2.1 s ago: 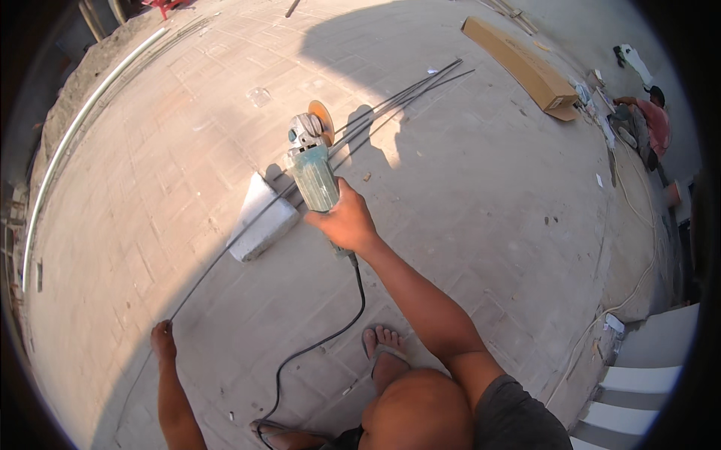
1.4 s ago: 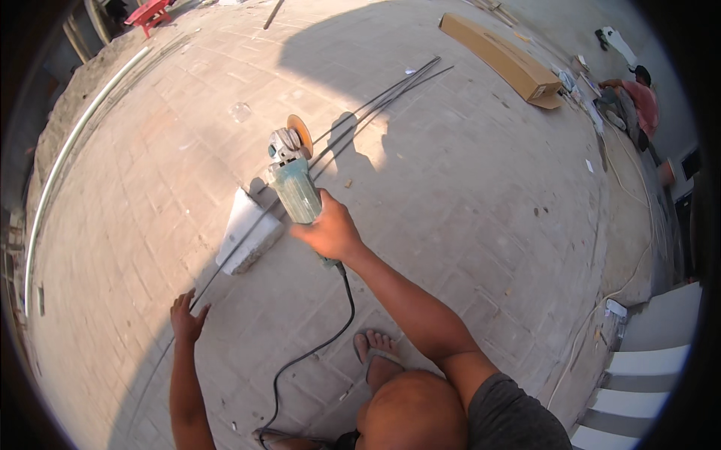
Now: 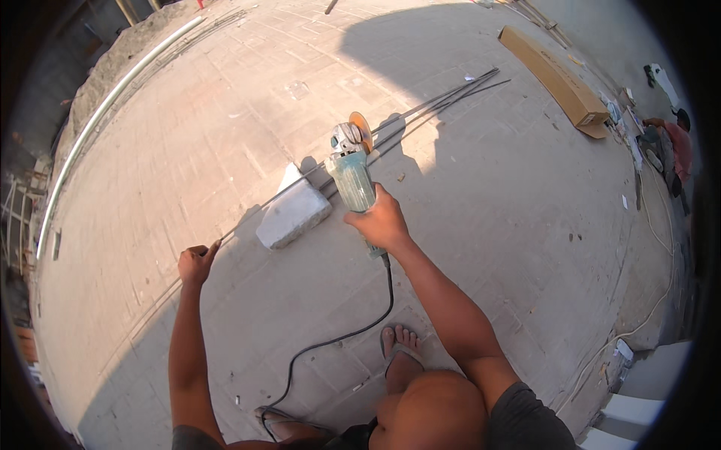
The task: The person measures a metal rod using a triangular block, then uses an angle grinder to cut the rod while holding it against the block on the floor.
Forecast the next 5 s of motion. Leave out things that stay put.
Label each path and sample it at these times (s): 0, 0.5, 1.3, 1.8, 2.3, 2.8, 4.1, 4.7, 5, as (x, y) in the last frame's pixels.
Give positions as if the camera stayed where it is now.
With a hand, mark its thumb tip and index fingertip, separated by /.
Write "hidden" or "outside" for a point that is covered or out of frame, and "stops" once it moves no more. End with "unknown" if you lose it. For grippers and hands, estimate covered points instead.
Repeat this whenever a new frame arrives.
teal angle grinder: (353, 179) (334, 196) (307, 204) (306, 205) (306, 203) (313, 201) (307, 201) stops
long thin metal rod: (270, 200) (267, 213) (266, 214) (266, 214) (267, 213) (259, 223) (267, 216) stops
left hand: (218, 243)/(207, 259) (226, 248)/(217, 265) (224, 248)/(216, 266) stops
right hand: (349, 217)/(365, 196) (336, 230)/(352, 208) (310, 236)/(330, 212) (311, 237)/(330, 211) (311, 236)/(329, 213) (318, 233)/(332, 212) (311, 233)/(329, 212) stops

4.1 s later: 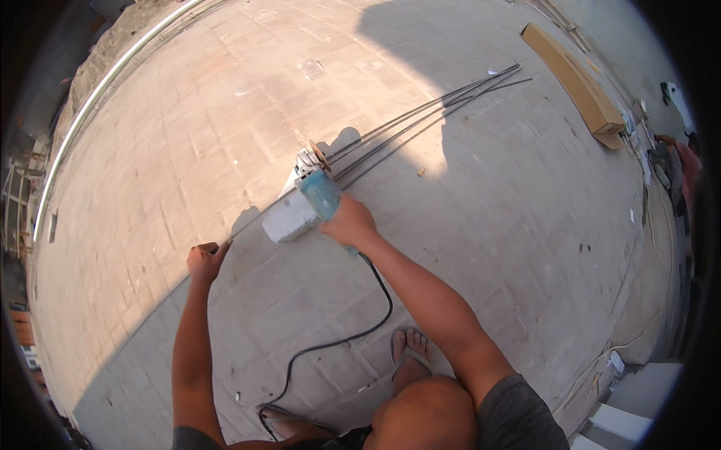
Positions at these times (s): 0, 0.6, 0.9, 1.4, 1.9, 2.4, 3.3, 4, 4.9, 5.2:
teal angle grinder: (319, 191) (317, 191) (317, 191) (317, 190) (316, 189) (316, 189) (316, 188) (315, 188) (350, 192) (380, 187)
long thin metal rod: (273, 205) (274, 204) (274, 203) (275, 202) (275, 202) (274, 201) (275, 201) (274, 203) (247, 231) (240, 234)
left hand: (230, 241)/(214, 260) (229, 242)/(214, 260) (228, 241)/(212, 261) (229, 241)/(212, 262) (229, 241)/(213, 262) (230, 243)/(214, 261) (230, 242)/(214, 261) (231, 243)/(216, 263) (227, 261)/(219, 263) (195, 301)/(187, 294)
right hand: (322, 227)/(342, 204) (322, 226)/(339, 204) (321, 227)/(338, 203) (321, 227)/(338, 205) (321, 225)/(336, 204) (322, 225)/(337, 205) (323, 224)/(335, 207) (321, 224)/(336, 207) (346, 229)/(366, 205) (371, 223)/(389, 206)

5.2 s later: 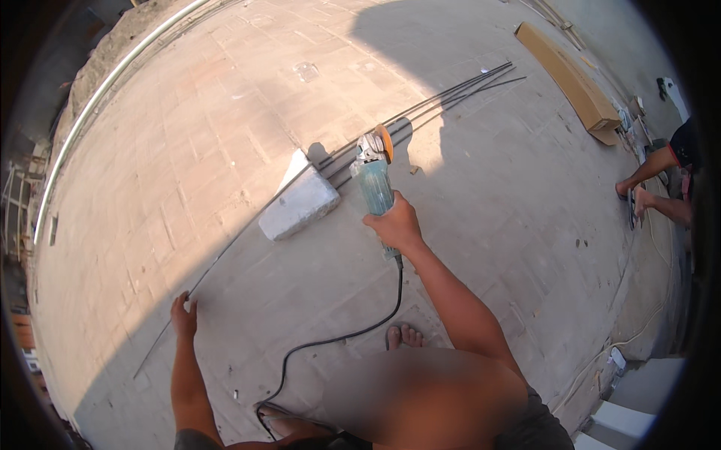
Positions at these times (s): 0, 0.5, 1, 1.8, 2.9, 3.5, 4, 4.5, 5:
teal angle grinder: (374, 184) (384, 157) (361, 176) (365, 168) (426, 168) (450, 165) (387, 187) (327, 206) (327, 206)
long thin metal rod: (239, 234) (254, 196) (273, 197) (306, 163) (388, 127) (397, 136) (407, 131) stops
left hand: (194, 300)/(187, 293) (236, 224)/(231, 210) (205, 288)/(196, 285) (284, 185)/(273, 191) (373, 140)/(365, 140) (378, 188)/(373, 171) (296, 215)/(288, 204) (298, 207)/(293, 205) (298, 205)/(292, 206)
right hand: (366, 219)/(383, 203) (370, 196)/(385, 178) (359, 217)/(374, 192) (359, 211)/(376, 183) (412, 199)/(427, 181) (434, 196)/(442, 183) (384, 224)/(394, 205) (334, 242)/(352, 214) (331, 241)/(351, 214)

